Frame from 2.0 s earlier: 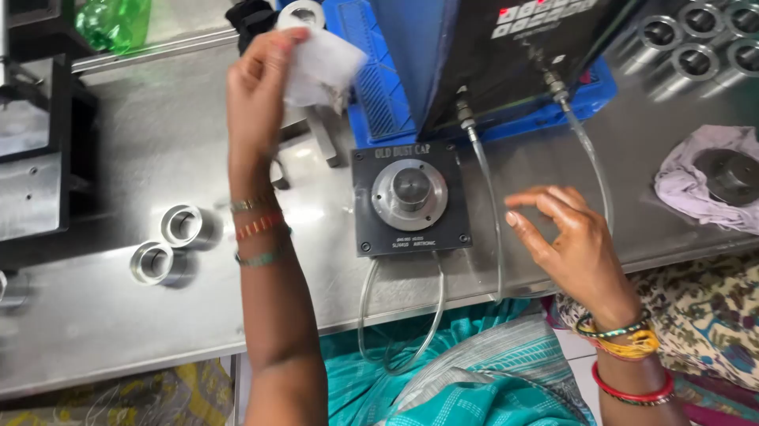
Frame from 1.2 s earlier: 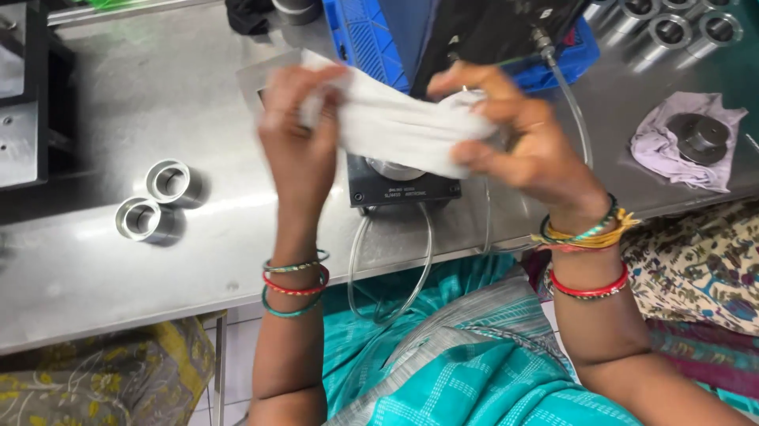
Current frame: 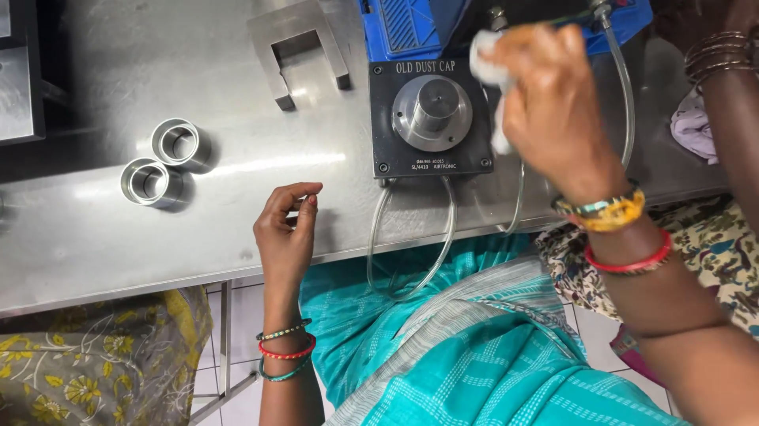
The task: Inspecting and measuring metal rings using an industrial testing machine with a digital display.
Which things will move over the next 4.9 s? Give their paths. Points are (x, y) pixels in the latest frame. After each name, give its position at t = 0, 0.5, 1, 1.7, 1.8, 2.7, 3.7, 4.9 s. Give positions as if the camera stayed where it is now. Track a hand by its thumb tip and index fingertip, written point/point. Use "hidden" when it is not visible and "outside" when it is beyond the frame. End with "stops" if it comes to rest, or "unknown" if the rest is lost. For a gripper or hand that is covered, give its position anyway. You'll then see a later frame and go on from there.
white wiping cloth: (491, 65) (478, 119) (432, 34) outside stops
lilac cloth with dark round plug gauge: (695, 128) (695, 128) (695, 128) (695, 128) (695, 128) (710, 107) (605, 130) (605, 130)
left hand: (313, 196)/(318, 189) (314, 200)/(319, 187) (319, 210)/(323, 193) (324, 209)/(335, 194) (332, 211)/(343, 197) (328, 210)/(340, 192) (291, 207)/(301, 204) (336, 212)/(350, 197)
right hand: (514, 93)/(479, 75) (470, 171)/(443, 106) outside (564, 64)/(557, 43) (604, 71)/(601, 57) (690, 92)/(733, 78) (671, 103)/(692, 81) (714, 36)/(716, 29)

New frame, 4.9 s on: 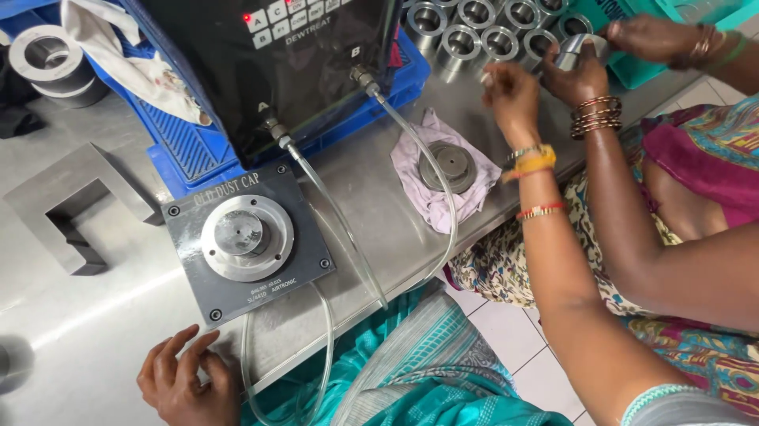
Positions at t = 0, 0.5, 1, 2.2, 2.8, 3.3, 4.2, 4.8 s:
shiny metal ring: (458, 50) (458, 50) (458, 50) (458, 50) (458, 50) (458, 50) (456, 102) (441, 164)
left hand: (203, 360)/(213, 337) (201, 360)/(213, 338) (222, 355)/(217, 334) (225, 355)/(225, 336) (224, 357)/(224, 339) (232, 354)/(230, 336) (227, 355)/(226, 338) (222, 354)/(223, 335)
right hand: (488, 77)/(487, 72) (469, 37)/(468, 42) (477, 15)/(472, 21) (487, 32)/(485, 37) (484, 35)/(484, 44) (527, 107)/(528, 98) (435, 116)/(457, 82) (444, 192)/(426, 147)

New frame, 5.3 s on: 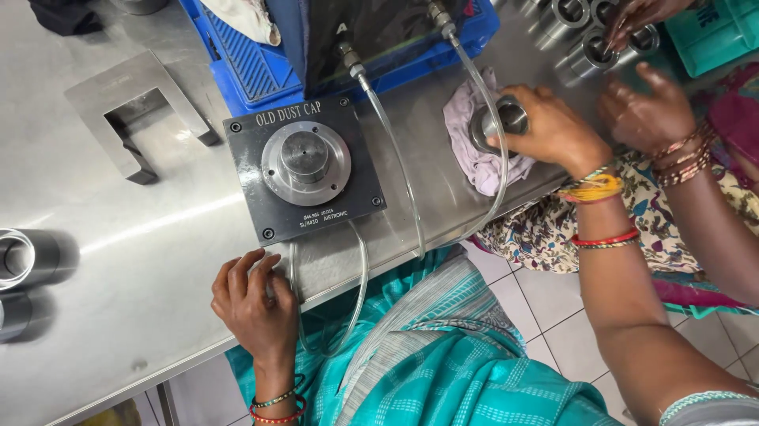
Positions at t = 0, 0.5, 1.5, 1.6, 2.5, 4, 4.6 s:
shiny metal ring: (500, 122) (539, 98) (301, 166) (302, 164) (321, 166) (311, 168) (306, 183)
shiny metal ring: hidden hidden hidden hidden (608, 95) (499, 129) (499, 135)
left hand: (272, 276)/(277, 260) (270, 276)/(275, 261) (316, 158)/(263, 125) (350, 173)/(267, 114) (357, 179)/(272, 119) (349, 182)/(265, 121) (340, 203)/(271, 123)
right hand: (491, 144)/(505, 90) (511, 99)/(549, 78) (334, 179)/(354, 79) (407, 126)/(422, 87) (525, 128)/(524, 118) (490, 148)/(504, 95) (486, 157)/(506, 100)

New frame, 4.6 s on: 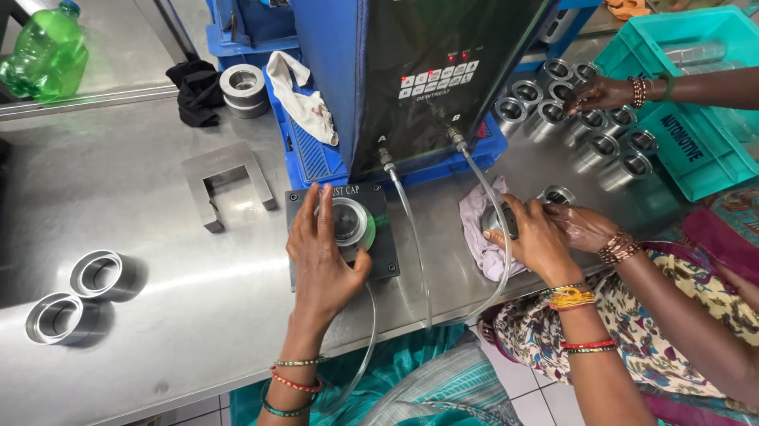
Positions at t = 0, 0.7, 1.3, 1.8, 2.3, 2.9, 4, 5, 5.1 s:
shiny metal ring: (343, 222) (224, 197) (248, 221) (237, 192) (249, 233) (149, 274) stops
shiny metal ring: (499, 220) (513, 182) (334, 215) (332, 214) (334, 210) (347, 221) stops
shiny metal ring: (555, 199) (555, 199) (555, 199) (555, 199) (555, 199) (555, 204) (502, 227) stops
left hand: (362, 252)/(325, 184) (267, 196)/(198, 177) (281, 232)/(247, 212) (272, 205)/(251, 190) (279, 241)/(251, 238) (379, 223)/(320, 180) (365, 232)/(317, 198) (366, 244)/(324, 192) (364, 247)/(327, 192)
right hand: (488, 236)/(505, 193) (490, 192)/(518, 156) (322, 242)/(327, 190) (314, 233)/(330, 183) (318, 234)/(339, 181) (549, 206)/(571, 187) (502, 245)/(499, 202) (487, 228)/(509, 197) (487, 229)/(508, 197)

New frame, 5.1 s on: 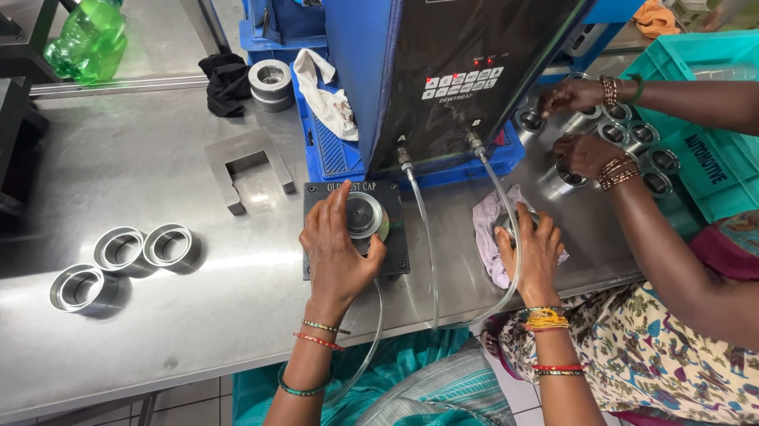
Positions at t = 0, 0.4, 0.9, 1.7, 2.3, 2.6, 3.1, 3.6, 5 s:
left hand: (376, 240)/(345, 183) (387, 230)/(330, 184) (388, 234)/(335, 182) (392, 234)/(331, 181) (385, 236)/(338, 187) (379, 240)/(339, 186) (373, 250)/(348, 185) (358, 254)/(359, 181) (387, 240)/(347, 179)

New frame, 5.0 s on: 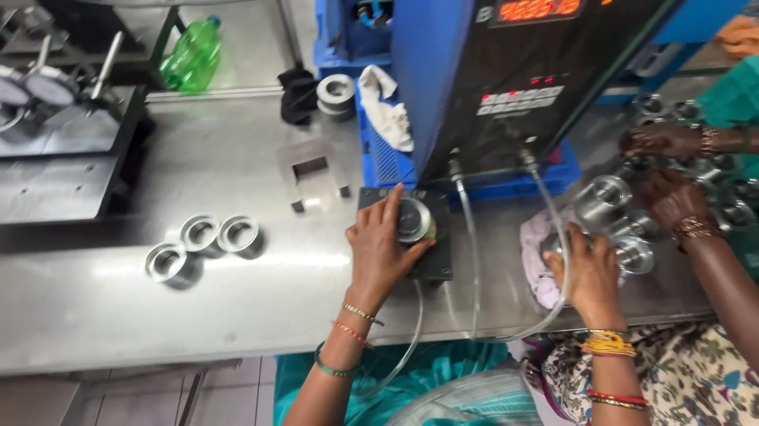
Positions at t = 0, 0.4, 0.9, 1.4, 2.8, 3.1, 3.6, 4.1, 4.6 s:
shiny metal ring: (409, 220) (413, 220) (417, 218) (315, 189) (316, 190) (297, 228) (235, 255) (257, 249) (257, 249)
shiny metal ring: (560, 246) (564, 246) (568, 241) (568, 249) (566, 246) (616, 224) (401, 211) (399, 216) (423, 221)
left hand: (433, 246)/(399, 185) (426, 243)/(393, 180) (433, 242)/(391, 181) (337, 193)/(300, 176) (349, 202)/(325, 195) (325, 234)/(292, 222) (267, 252)/(257, 209) (334, 214)/(331, 201) (445, 238)/(420, 185)
right hand: (548, 257)/(572, 223) (545, 255)/(571, 222) (548, 253)/(574, 221) (550, 260)/(575, 227) (547, 254)/(576, 224) (597, 233)/(626, 214) (383, 230)/(389, 184) (392, 245)/(418, 185) (613, 261)/(660, 252)

